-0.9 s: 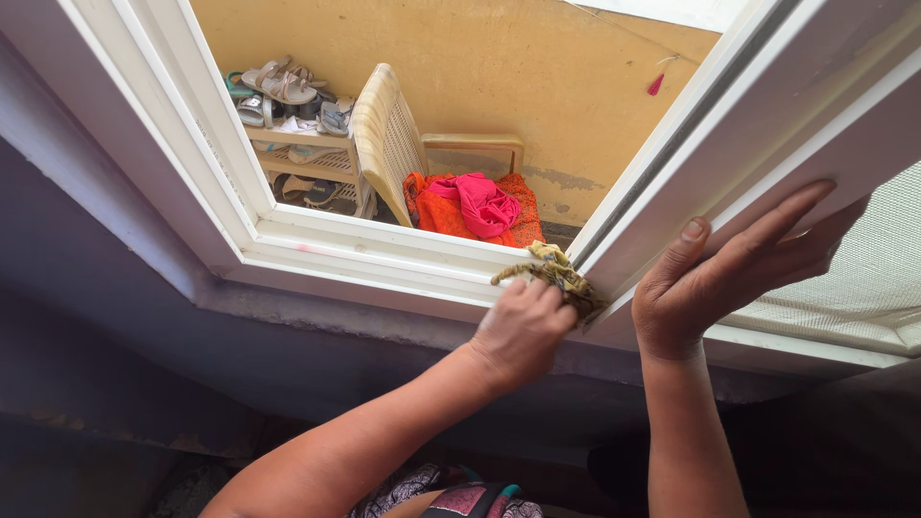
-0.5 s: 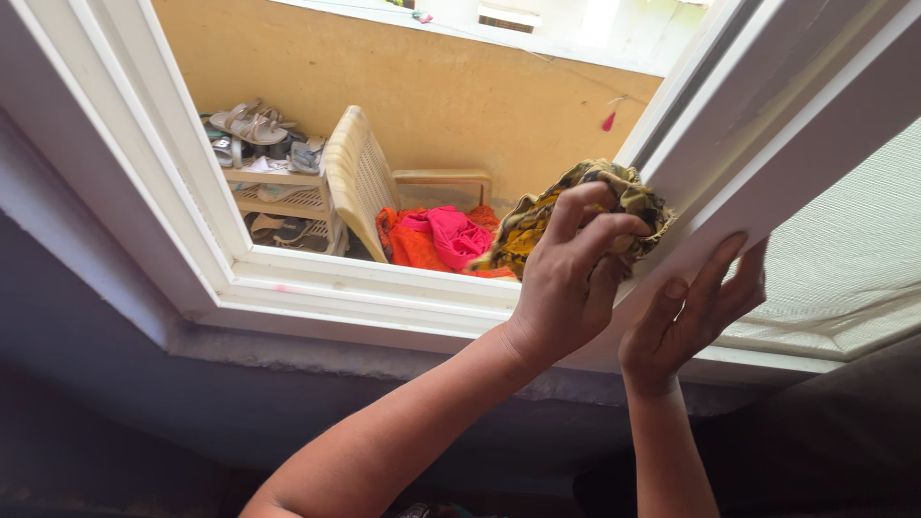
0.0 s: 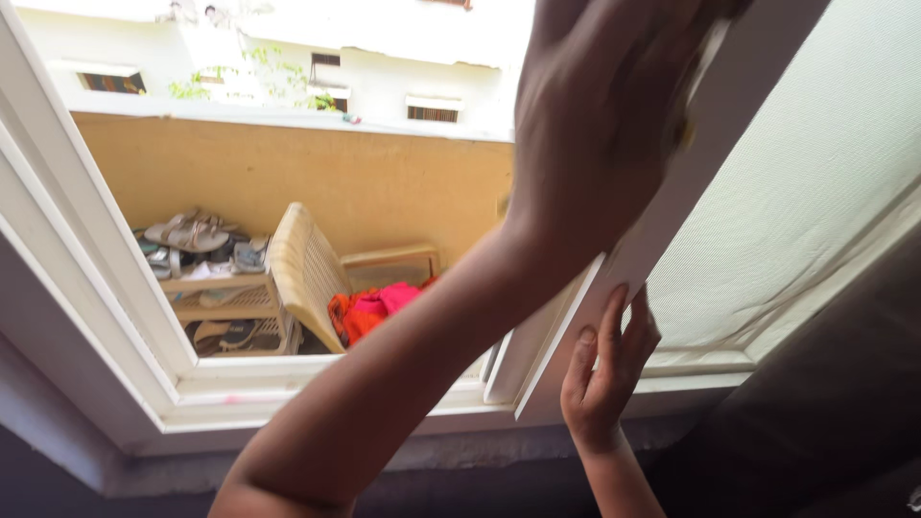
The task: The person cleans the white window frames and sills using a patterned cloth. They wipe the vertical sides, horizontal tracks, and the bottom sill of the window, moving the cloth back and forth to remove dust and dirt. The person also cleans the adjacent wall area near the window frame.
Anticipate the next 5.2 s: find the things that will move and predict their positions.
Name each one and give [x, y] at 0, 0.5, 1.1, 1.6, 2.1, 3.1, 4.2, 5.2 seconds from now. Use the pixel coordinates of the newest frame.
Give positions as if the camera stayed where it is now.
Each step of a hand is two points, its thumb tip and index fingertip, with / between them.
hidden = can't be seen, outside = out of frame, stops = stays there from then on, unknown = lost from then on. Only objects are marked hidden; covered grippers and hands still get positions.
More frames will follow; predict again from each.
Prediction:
yellow and black patterned cloth: [688, 127] [528, 122] [494, 403] [434, 391] [256, 385] [394, 352] [411, 400] [422, 424]
left hand: [655, 66]/[659, 62] [688, 100]/[679, 108] [497, 444]/[507, 431] [418, 439]/[432, 413] [260, 358]/[275, 350] [196, 413]/[217, 351] [221, 410]/[238, 360] [253, 408]/[252, 382]
right hand: [587, 330]/[618, 285] [584, 344]/[610, 295] [590, 347]/[624, 311] [604, 395]/[598, 366] [383, 435]/[389, 392] [343, 380]/[368, 394] [423, 406]/[449, 418] [465, 416]/[460, 414]

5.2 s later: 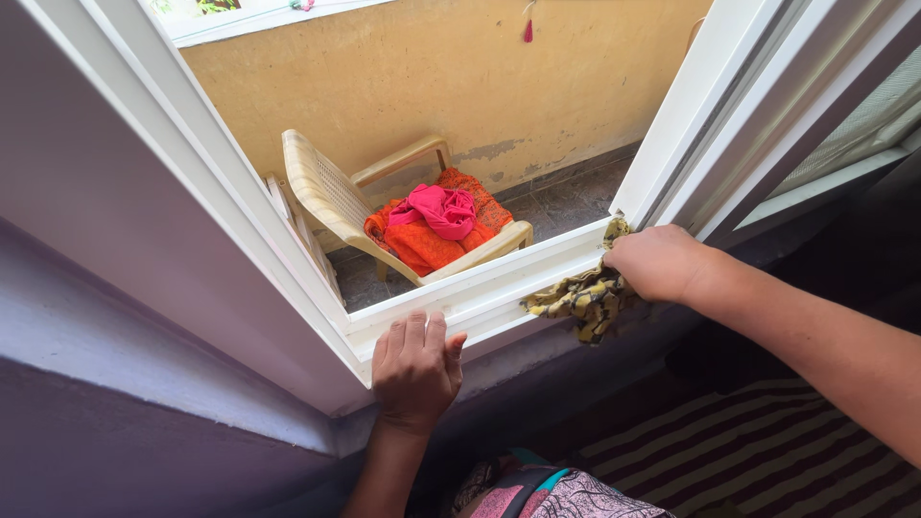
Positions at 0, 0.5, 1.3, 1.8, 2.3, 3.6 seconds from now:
yellow and black patterned cloth: [587, 294] [584, 300] [432, 193] [275, 186] [357, 336] [361, 144]
left hand: [463, 330]/[437, 311] [462, 328]/[435, 313] [477, 367]/[460, 329] [367, 442]/[255, 372] [377, 444]/[255, 364] [388, 472]/[306, 384]
right hand: [633, 271]/[621, 272] [561, 272]/[561, 265] [489, 135]/[466, 129] [288, 256]/[263, 227] [368, 347]/[374, 345] [328, 182]/[352, 123]

